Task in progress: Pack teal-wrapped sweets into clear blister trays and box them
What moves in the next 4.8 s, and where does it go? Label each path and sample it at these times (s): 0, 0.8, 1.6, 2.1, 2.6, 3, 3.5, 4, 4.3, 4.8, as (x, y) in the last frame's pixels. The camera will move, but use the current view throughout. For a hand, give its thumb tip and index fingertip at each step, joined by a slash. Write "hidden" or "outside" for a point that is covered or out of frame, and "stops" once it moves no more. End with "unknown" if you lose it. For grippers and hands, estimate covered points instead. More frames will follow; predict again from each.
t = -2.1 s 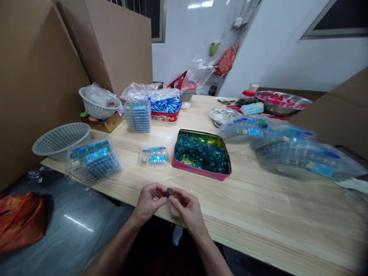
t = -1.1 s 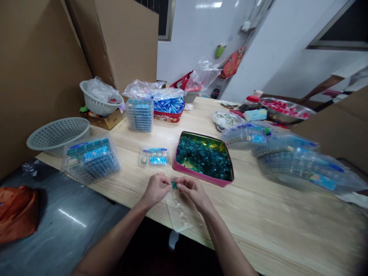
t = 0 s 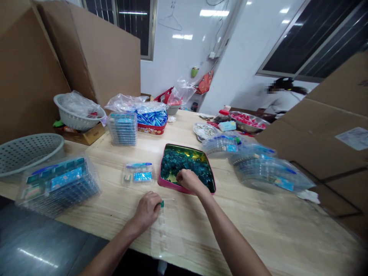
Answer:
teal-wrapped sweet: (179, 179) (167, 201) (162, 211) stops
teal-wrapped sweet: hidden hidden hidden hidden (166, 213) (168, 217) (163, 219) stops
left hand: (158, 204)/(163, 207) (168, 203)/(167, 202) (159, 208)/(162, 213) (160, 202)/(163, 206) (169, 210)/(169, 204) (167, 220)/(168, 209) (157, 216)/(163, 215) (164, 218)/(168, 223) (164, 217)/(168, 223) (167, 201)/(169, 198)
right hand: (182, 181)/(177, 181) (167, 203)/(168, 200) (169, 204)/(166, 207) (186, 178)/(182, 178) (168, 210)/(171, 208) (169, 213)/(172, 211) (170, 220)/(168, 219) (183, 196)/(178, 199) (186, 178)/(180, 177) (177, 195)/(178, 191)

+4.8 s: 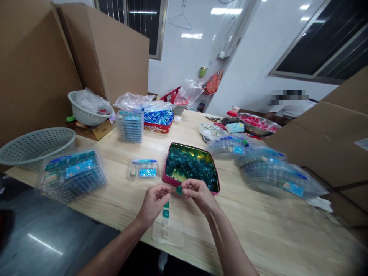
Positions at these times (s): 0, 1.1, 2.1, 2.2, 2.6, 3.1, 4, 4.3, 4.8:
teal-wrapped sweet: (179, 189) (177, 203) (174, 204) (173, 206) (169, 205) (169, 218) (168, 224) (170, 224) (168, 219)
left hand: (171, 196)/(173, 193) (177, 206)/(175, 206) (171, 204)/(168, 203) (170, 206)/(167, 205) (168, 206)/(164, 204) (170, 215)/(166, 214) (164, 224)/(168, 229) (169, 226)/(174, 227) (161, 224)/(169, 226)
right hand: (182, 191)/(182, 187) (177, 203)/(181, 202) (176, 207)/(180, 205) (175, 209)/(178, 206) (176, 210)/(179, 209) (171, 217)/(172, 214) (172, 222)/(169, 227) (173, 225)/(170, 229) (211, 156)/(205, 155)

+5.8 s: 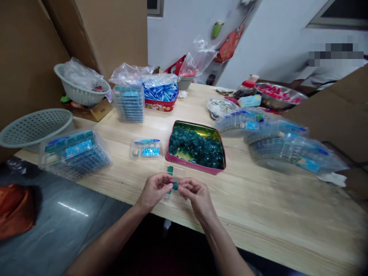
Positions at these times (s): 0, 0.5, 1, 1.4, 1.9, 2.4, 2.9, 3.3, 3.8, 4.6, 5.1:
teal-wrapped sweet: (170, 169) (170, 169) (170, 169) (166, 178) (161, 182) (147, 173) (153, 175) (151, 171) (150, 164) (135, 143) (136, 145)
teal-wrapped sweet: (171, 181) (171, 181) (171, 181) (165, 184) (157, 188) (142, 177) (148, 179) (147, 177) (151, 169) (141, 143) (140, 145)
teal-wrapped sweet: (171, 189) (171, 189) (166, 190) (163, 191) (155, 195) (139, 182) (143, 182) (145, 182) (155, 173) (146, 142) (145, 145)
teal-wrapped sweet: (171, 196) (171, 196) (164, 198) (158, 200) (150, 203) (129, 189) (135, 188) (135, 196) (154, 180) (150, 140) (149, 143)
teal-wrapped sweet: (175, 186) (169, 201) hidden hidden hidden (129, 193) (133, 192) (145, 188) (161, 182) (158, 140) (156, 144)
clear blister tray: (174, 186) (174, 186) (172, 190) (169, 198) (160, 200) (137, 189) (143, 189) (143, 189) (153, 177) (145, 145) (144, 148)
left hand: (172, 185)/(173, 180) (168, 196)/(169, 202) (177, 214)/(174, 189) (163, 219)/(169, 203) (144, 214)/(154, 206) (127, 195)/(133, 186) (127, 195)/(136, 189) (135, 200)/(140, 186) (136, 191)/(129, 171) (131, 139)/(130, 134) (132, 145)/(134, 142)
right hand: (178, 189)/(180, 186) (173, 201)/(169, 204) (175, 176)/(169, 170) (181, 174)/(174, 173) (183, 178)/(183, 182) (168, 169)/(160, 167) (167, 183)/(162, 171) (150, 209)/(139, 189) (164, 185)/(158, 176) (161, 136)/(161, 141) (160, 142)/(159, 140)

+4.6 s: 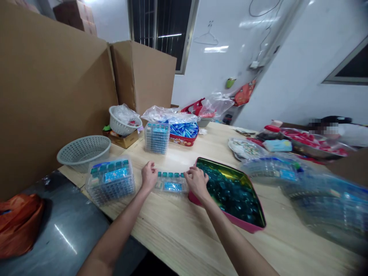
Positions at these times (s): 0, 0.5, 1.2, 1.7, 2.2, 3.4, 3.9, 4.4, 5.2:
teal-wrapped sweet: (159, 174) (158, 176) (125, 161) hidden hidden hidden hidden hidden hidden
teal-wrapped sweet: (165, 175) (164, 177) (134, 160) hidden hidden hidden hidden hidden hidden
teal-wrapped sweet: (171, 175) (169, 178) (139, 161) hidden hidden hidden hidden hidden hidden
teal-wrapped sweet: (177, 175) (174, 178) (147, 159) hidden hidden hidden hidden hidden hidden
teal-wrapped sweet: (182, 175) (179, 178) (155, 159) hidden hidden hidden hidden hidden hidden
clear blister tray: (171, 179) (169, 181) (139, 168) hidden hidden hidden hidden hidden hidden
clear blister pack with blue pen and card: (170, 183) (169, 183) (138, 170) (111, 168) stops
teal-wrapped sweet: hidden hidden hidden hidden hidden hidden (219, 208) (215, 234) (196, 222)
left hand: (156, 169)/(156, 164) (155, 175)/(157, 172) (131, 172)/(115, 152) unknown
right hand: (186, 171)/(185, 176) (184, 177)/(182, 174) (158, 157)/(161, 154) (127, 157)/(132, 164) (282, 272)/(280, 263) (216, 194)/(212, 195) (223, 209)/(225, 212) (217, 233)/(219, 238) (201, 222)/(202, 222)

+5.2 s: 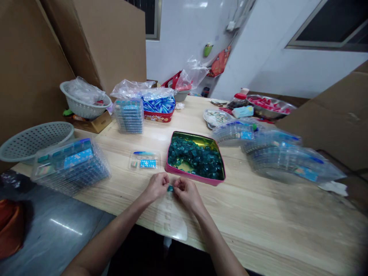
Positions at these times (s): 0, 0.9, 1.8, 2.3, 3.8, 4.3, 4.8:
teal-wrapped sweet: hidden hidden (173, 190) (170, 197) (171, 192) stops
teal-wrapped sweet: hidden hidden hidden hidden hidden (174, 183) (175, 195)
left hand: (165, 184)/(169, 184) (170, 187)/(172, 186) (171, 193)/(173, 184) (163, 194)/(169, 195) (168, 195)/(173, 191) (175, 182)/(175, 179) (176, 193)/(172, 193)
right hand: (174, 187)/(175, 187) (183, 163)/(178, 161) (177, 192)/(179, 188) (174, 197)/(174, 195) (186, 162)/(181, 158) (177, 184)/(175, 182) (177, 196)/(177, 194)

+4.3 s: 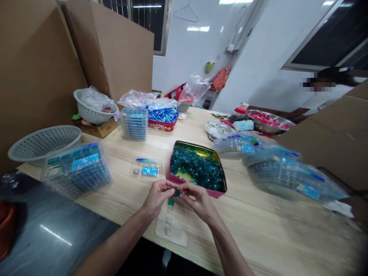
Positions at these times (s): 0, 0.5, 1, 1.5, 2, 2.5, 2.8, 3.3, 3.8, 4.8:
teal-wrapped sweet: (177, 192) (177, 204) (178, 205) (178, 208) (175, 207) (170, 211) (171, 210) stops
teal-wrapped sweet: hidden hidden hidden hidden hidden hidden hidden hidden (177, 189) (179, 213)
left hand: (177, 191)/(177, 189) (178, 202)/(174, 202) (176, 207)/(176, 206) (175, 208)/(174, 205) (174, 206)/(171, 202) (164, 207)/(169, 209) (166, 208)/(171, 210) (169, 211)/(174, 211) (175, 194)/(176, 188) (178, 213)/(176, 214)
right hand: (179, 193)/(176, 191) (179, 205)/(179, 203) (179, 207)/(182, 206) (180, 212)/(182, 205) (179, 208)/(180, 206) (176, 212)/(176, 213) (178, 213)/(174, 215) (182, 165)/(178, 162) (181, 192)/(182, 190) (181, 211)/(185, 210)

